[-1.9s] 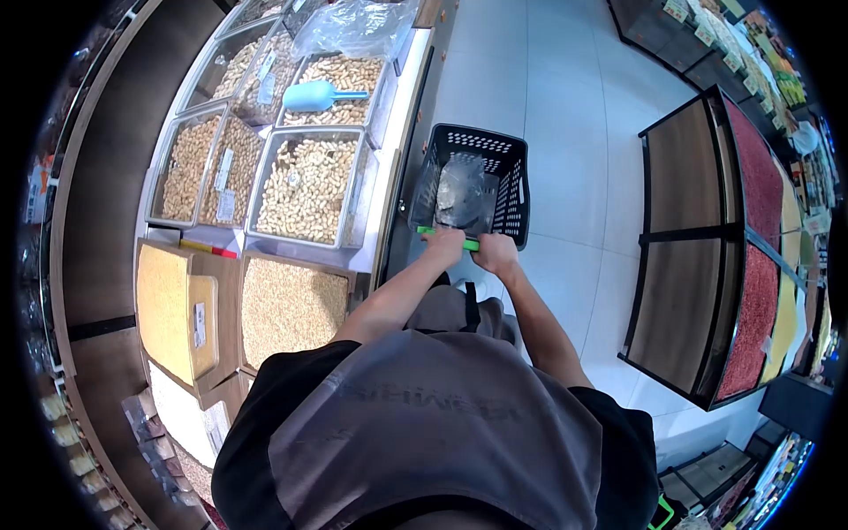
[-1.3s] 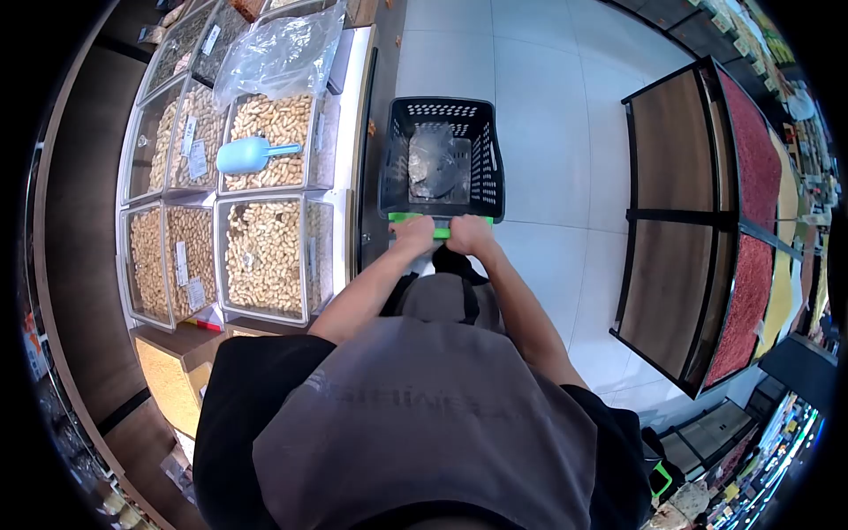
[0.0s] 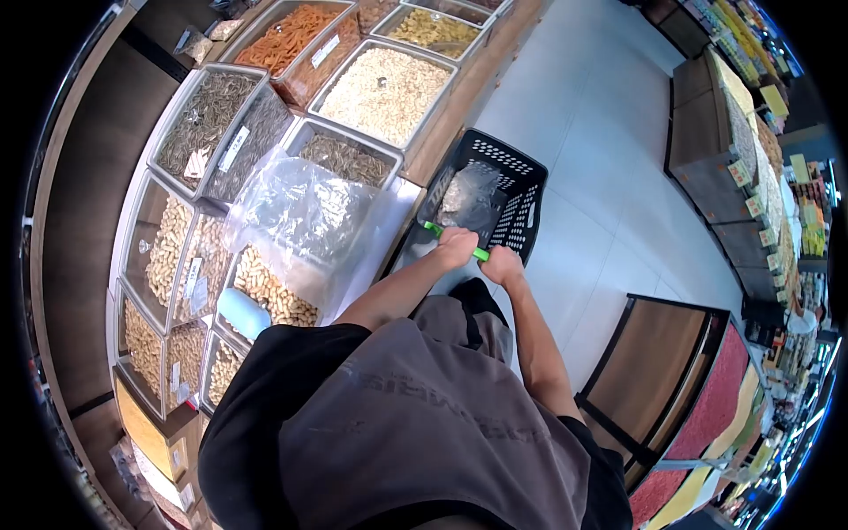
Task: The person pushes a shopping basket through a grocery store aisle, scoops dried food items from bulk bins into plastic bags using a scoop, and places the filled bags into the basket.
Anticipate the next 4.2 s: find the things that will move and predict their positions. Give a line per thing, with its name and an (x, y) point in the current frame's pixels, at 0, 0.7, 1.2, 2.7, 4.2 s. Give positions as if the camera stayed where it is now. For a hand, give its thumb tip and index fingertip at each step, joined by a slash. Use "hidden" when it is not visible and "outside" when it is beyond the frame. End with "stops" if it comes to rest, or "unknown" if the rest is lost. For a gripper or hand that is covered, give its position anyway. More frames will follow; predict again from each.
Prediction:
black shopping basket with green handle: (484, 199) (520, 180) (541, 178) (546, 133) (534, 97)
left hand: (467, 248)/(466, 248) (497, 246)/(496, 245) (518, 245)/(518, 245) (512, 163)/(512, 151) (513, 138)/(514, 126)
right hand: (483, 262)/(492, 262) (514, 248)/(519, 248) (534, 251)/(538, 251) (525, 175)/(532, 176) (517, 112)/(525, 122)

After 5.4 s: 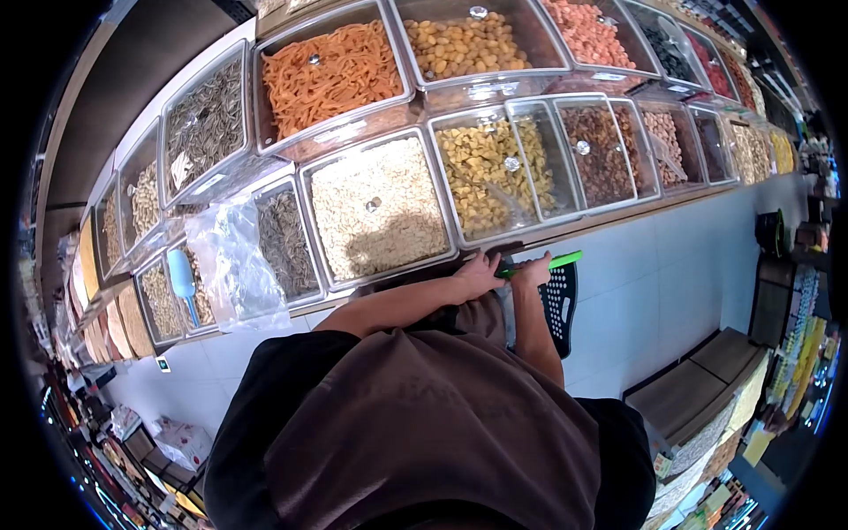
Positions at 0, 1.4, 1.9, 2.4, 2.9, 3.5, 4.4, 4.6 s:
black shopping basket with green handle: (550, 299) (544, 267) (550, 273) stops
clear bin lid with metal knob: (325, 69) (325, 69) (325, 69) (315, 66) (321, 65) (317, 42) (172, 158) (173, 160)
clear plastic bag: (233, 262) (233, 262) (233, 262) (233, 262) (233, 262) (216, 253) stops
left hand: (484, 286)/(502, 281) (289, 243)/(259, 233) (290, 255)/(264, 245) (277, 247)/(255, 241) (271, 243)/(248, 240) (251, 246)/(236, 235) stops
right hand: (550, 251)/(532, 259) (571, 237)/(550, 226) (501, 225)/(516, 255) (295, 68)/(311, 56) (300, 62)/(315, 53) (294, 45)/(309, 36) (149, 155)/(154, 141) (152, 159)/(157, 144)

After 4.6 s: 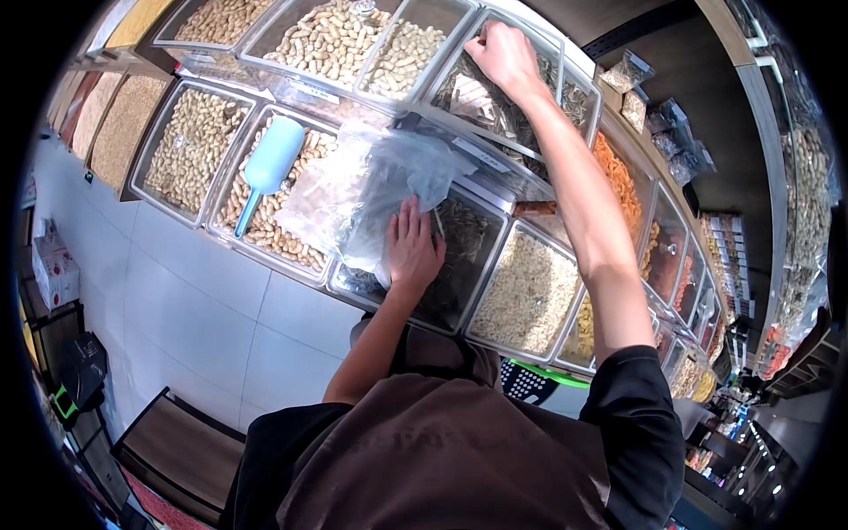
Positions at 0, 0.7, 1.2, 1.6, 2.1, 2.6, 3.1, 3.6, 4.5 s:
clear bin lid with metal knob: (461, 70) (482, 72) stops
clear plastic bag: (371, 196) (439, 245) (536, 292) (536, 308) (462, 296) (418, 309) (478, 298) (471, 293) (449, 280)
light blue plastic scoop: (272, 162) (272, 162) (272, 162) (272, 162) (272, 162) (272, 162) (272, 162) (272, 162) (351, 232)
left hand: (437, 236)/(423, 209) (448, 318)/(462, 302) (516, 350)/(515, 344) (549, 308)/(544, 309) (484, 311)/(483, 316) (448, 362)/(442, 352) (507, 326)/(501, 316) (492, 316)/(475, 279) (363, 281)/(372, 286)
right hand: (468, 44)/(487, 42) (552, 314)/(539, 300) (556, 328)/(551, 317) (569, 338)/(563, 335) (595, 334)/(596, 332) (587, 333)/(602, 327) (537, 336)/(563, 309) (514, 325)/(539, 301) (532, 338)/(537, 329)

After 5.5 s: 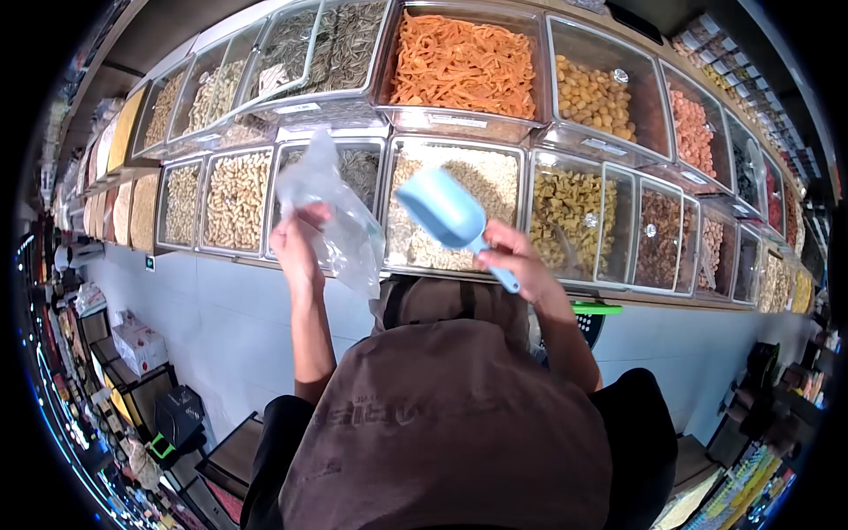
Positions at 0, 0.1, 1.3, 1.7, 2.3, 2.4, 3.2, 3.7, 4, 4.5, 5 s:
clear plastic bag: (331, 216) (319, 202) (422, 94) (431, 87) (430, 51) (430, 46) (394, 76) (342, 160) (377, 151) (371, 152) (410, 178)
light blue plastic scoop: (447, 213) (474, 155) (488, 36) (487, 41) (504, 29) (509, 35) (516, 52) (530, 44) (540, 40) (538, 39) (531, 39)
left hand: (292, 207)/(319, 207) (267, 196)/(292, 181) (421, 63)/(428, 74) (432, 54)/(458, 54) (453, 18)/(463, 13) (459, 12)/(473, 7) (341, 55)/(368, 49) (247, 146)/(278, 114) (305, 146)/(282, 109) (303, 165)/(271, 126) (354, 132)/(349, 103)
right hand: (481, 256)/(473, 221) (501, 215)/(493, 179) (496, 59)/(515, 63) (507, 74)/(514, 73) (517, 68)/(514, 67) (516, 60)/(511, 61) (537, 55)/(545, 80) (548, 53)/(546, 77) (556, 53)/(551, 76) (552, 58)/(550, 86) (578, 60)/(579, 105)

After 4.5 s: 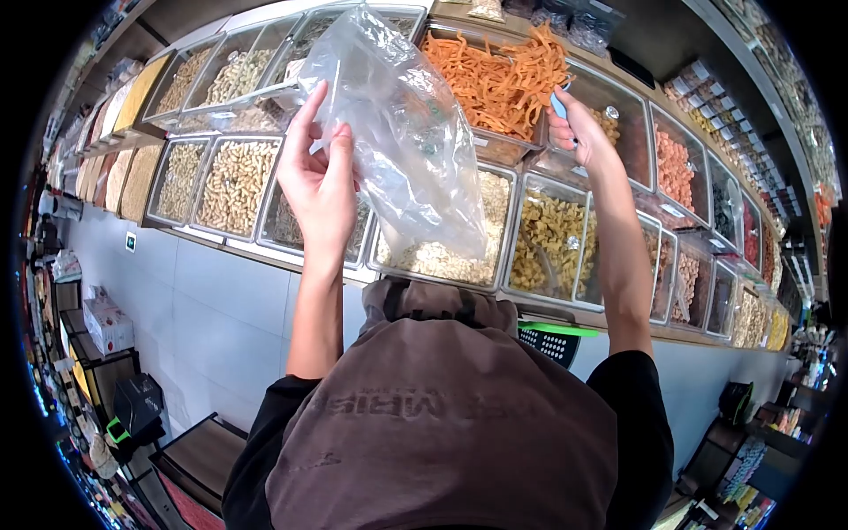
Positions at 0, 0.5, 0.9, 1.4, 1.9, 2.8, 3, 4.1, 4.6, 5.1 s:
clear plastic bag: (401, 132) (421, 170) (411, 183) (347, 147) (257, 163) (228, 150) (251, 141) (303, 153) (380, 126) (404, 128)
light blue plastic scoop: (545, 72) (538, 66) (482, 141) (391, 176) (302, 171) (256, 131) (270, 117) (551, 87) (534, 110) (524, 106)
left hand: (347, 126)/(326, 88) (384, 118)/(384, 93) (381, 104)/(392, 99) (343, 106)/(363, 106) (316, 188)/(325, 161) (193, 127)/(211, 116) (199, 123)/(218, 110) (237, 171)/(256, 166) (408, 68)/(422, 81) (455, 102)/(455, 103)
right hand: (555, 88)/(551, 111) (579, 84)/(576, 119) (541, 162)/(540, 193) (414, 179)/(436, 212) (316, 157)/(320, 175) (276, 144)/(288, 143) (290, 130)/(312, 130) (569, 109)/(585, 135) (543, 140)/(552, 152) (533, 124)/(545, 141)

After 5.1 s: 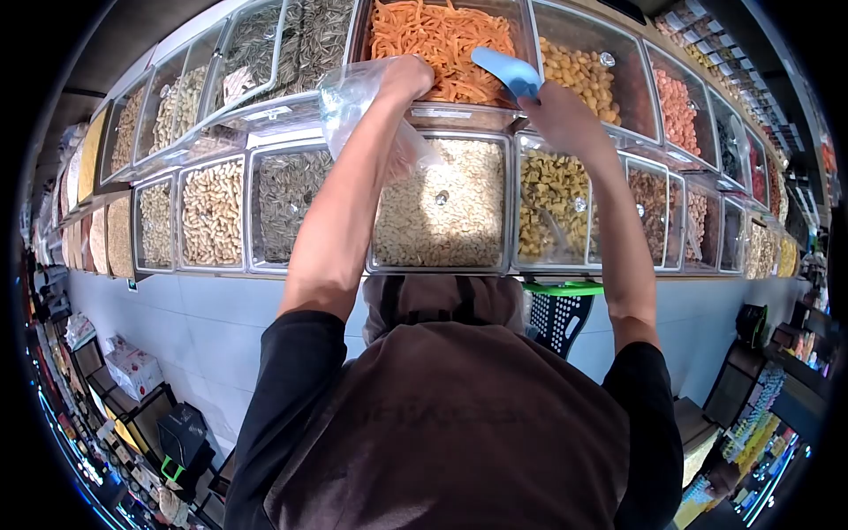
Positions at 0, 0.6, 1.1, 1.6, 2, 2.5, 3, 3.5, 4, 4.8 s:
clear plastic bag: (371, 119) (386, 123) (407, 116) (409, 122) (407, 122) (416, 119) (425, 114) (423, 112) (395, 217) (402, 193)
light blue plastic scoop: (509, 73) (453, 40) (458, 35) (471, 17) (477, 25) (452, 43) (455, 39) (458, 39) (461, 37) (496, 40)
left hand: (423, 76)/(424, 77) (414, 51)/(420, 64) (406, 36)/(424, 38) (391, 62)/(398, 62) (379, 56)/(392, 56) (399, 57)/(408, 53) (415, 33)/(429, 38) (398, 39)/(413, 47) (355, 290)/(374, 302) (343, 229)/(387, 256)
right hand: (524, 94)/(540, 111) (462, 67)/(474, 94) (481, 56)/(476, 72) (498, 44)/(478, 64) (486, 60)/(504, 71) (474, 69)/(490, 81) (473, 65)/(479, 87) (478, 59)/(473, 82) (491, 51)/(484, 72) (522, 55)/(505, 76)

